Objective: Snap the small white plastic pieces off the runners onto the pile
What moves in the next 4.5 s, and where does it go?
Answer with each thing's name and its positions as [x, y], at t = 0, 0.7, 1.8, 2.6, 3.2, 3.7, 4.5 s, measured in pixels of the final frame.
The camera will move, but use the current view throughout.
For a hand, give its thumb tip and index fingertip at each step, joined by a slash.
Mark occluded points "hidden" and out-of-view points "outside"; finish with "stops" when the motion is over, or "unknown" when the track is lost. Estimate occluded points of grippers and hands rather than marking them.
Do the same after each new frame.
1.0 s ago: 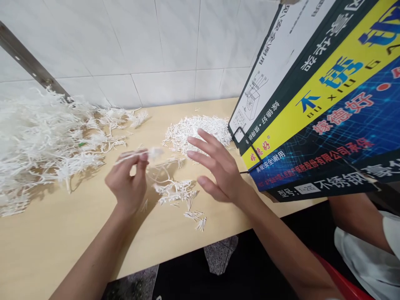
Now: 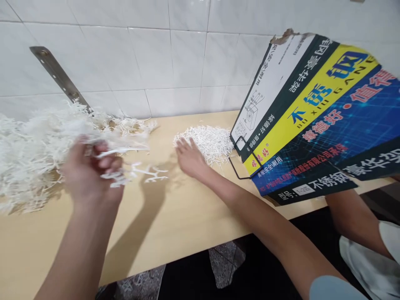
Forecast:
bunch of white plastic runners: [125, 165] [189, 180] [191, 188] [190, 187] [188, 184] [189, 184] [186, 182]
left hand: [88, 142]/[91, 150] [182, 168]/[179, 178] [188, 181]/[185, 187] [190, 172]/[183, 182] [183, 168]/[181, 177] [188, 169]/[184, 176] [179, 165]/[181, 172]
right hand: [179, 159]/[174, 149] [179, 181]/[180, 168] [202, 152]/[199, 161] [189, 168]/[190, 172] [188, 165]/[188, 159] [191, 160]/[193, 166] [194, 164]/[188, 164]

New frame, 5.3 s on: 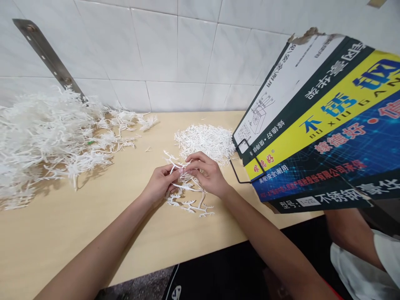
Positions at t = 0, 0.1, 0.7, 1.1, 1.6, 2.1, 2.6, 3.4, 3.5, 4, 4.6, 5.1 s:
bunch of white plastic runners: [186, 185] [187, 185] [183, 183] [185, 186] [181, 182] [187, 189] [182, 186] [190, 194] [186, 194] [182, 187] [186, 190] [185, 196]
left hand: [186, 170]/[182, 176] [188, 173]/[184, 177] [183, 166]/[180, 174] [184, 169]/[179, 178] [181, 166]/[176, 173] [186, 176]/[180, 181] [182, 167]/[178, 174] [182, 173]/[175, 181] [178, 170]/[173, 176] [179, 164]/[174, 169] [187, 172]/[181, 173] [185, 176]/[181, 182]
right hand: [190, 168]/[185, 171] [191, 165]/[192, 163] [183, 171]/[188, 178] [184, 172]/[191, 182] [187, 166]/[186, 163] [188, 168]/[190, 177] [181, 171]/[191, 177] [188, 171]/[191, 178] [189, 170]/[189, 177] [186, 167]/[188, 163] [186, 171]/[189, 179] [189, 179]/[191, 187]

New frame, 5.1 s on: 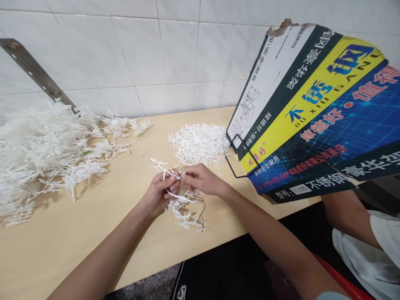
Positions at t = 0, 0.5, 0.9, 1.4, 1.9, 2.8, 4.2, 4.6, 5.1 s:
bunch of white plastic runners: [181, 196] [181, 192] [181, 191] [177, 195] [171, 186] [177, 184] [175, 171] [172, 178] [171, 191]
left hand: [179, 176]/[176, 182] [180, 173]/[173, 186] [176, 170]/[172, 187] [167, 163]/[170, 180] [147, 156]/[161, 166] [112, 158]/[94, 155] [172, 174]/[169, 184] [177, 180]/[171, 190] [178, 179]/[175, 191]
right hand: [184, 179]/[187, 186] [182, 171]/[181, 177] [180, 170]/[180, 174] [178, 173]/[177, 177] [181, 181]/[174, 178] [183, 180]/[175, 175] [186, 162]/[177, 166] [177, 177]/[178, 179] [181, 170]/[181, 177]

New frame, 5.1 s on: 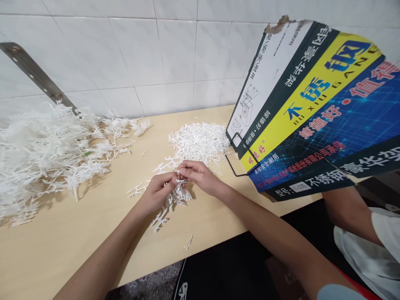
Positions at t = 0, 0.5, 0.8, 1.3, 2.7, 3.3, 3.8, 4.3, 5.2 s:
bunch of white plastic runners: [171, 190] [170, 193] [169, 192] [166, 188] [166, 189] [172, 191] [170, 194] [173, 190] [167, 177]
left hand: [178, 178]/[175, 190] [181, 180]/[179, 190] [179, 177]/[176, 188] [175, 171]/[176, 178] [177, 169]/[173, 179] [178, 176]/[173, 184] [175, 173]/[172, 183] [183, 178]/[182, 188] [179, 174]/[173, 173]
right hand: [181, 169]/[181, 176] [177, 174]/[182, 182] [175, 178]/[184, 186] [176, 172]/[180, 178] [176, 171]/[182, 177] [182, 170]/[187, 175] [179, 177]/[188, 182] [175, 174]/[180, 181] [178, 174]/[176, 172]

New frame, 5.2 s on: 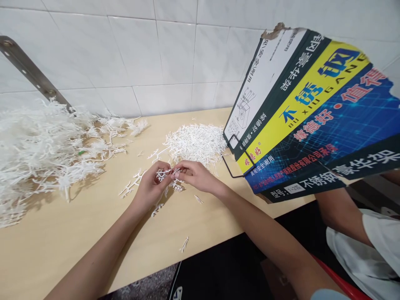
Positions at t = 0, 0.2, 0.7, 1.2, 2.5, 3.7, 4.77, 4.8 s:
left hand: [175, 175]/[169, 174] [178, 176]/[175, 170] [178, 176]/[174, 185] [176, 175]/[172, 184] [177, 179]/[175, 176] [173, 171]/[171, 175] [177, 175]/[176, 174] [178, 175]/[176, 174]
right hand: [175, 175]/[173, 173] [177, 170]/[177, 171] [173, 174]/[177, 176] [178, 170]/[179, 179] [175, 171]/[177, 178] [186, 157]/[185, 155] [178, 169]/[179, 176] [178, 169]/[180, 178]

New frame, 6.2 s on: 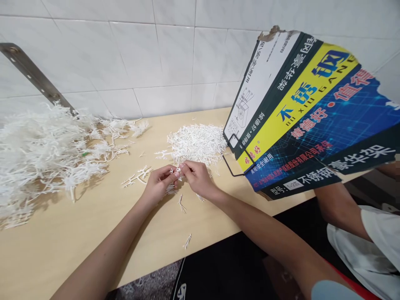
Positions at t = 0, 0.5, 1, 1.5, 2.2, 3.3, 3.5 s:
left hand: [182, 172]/[180, 176] [173, 172]/[171, 177] [177, 172]/[175, 176] [182, 175]/[176, 181] [177, 173]/[172, 183] [168, 168]/[168, 173] [158, 161]/[166, 161]
right hand: [181, 165]/[186, 177] [200, 148]/[199, 156] [177, 171]/[179, 174] [182, 165]/[185, 173] [177, 173]/[178, 179] [189, 155]/[190, 155] [195, 154]/[195, 146]

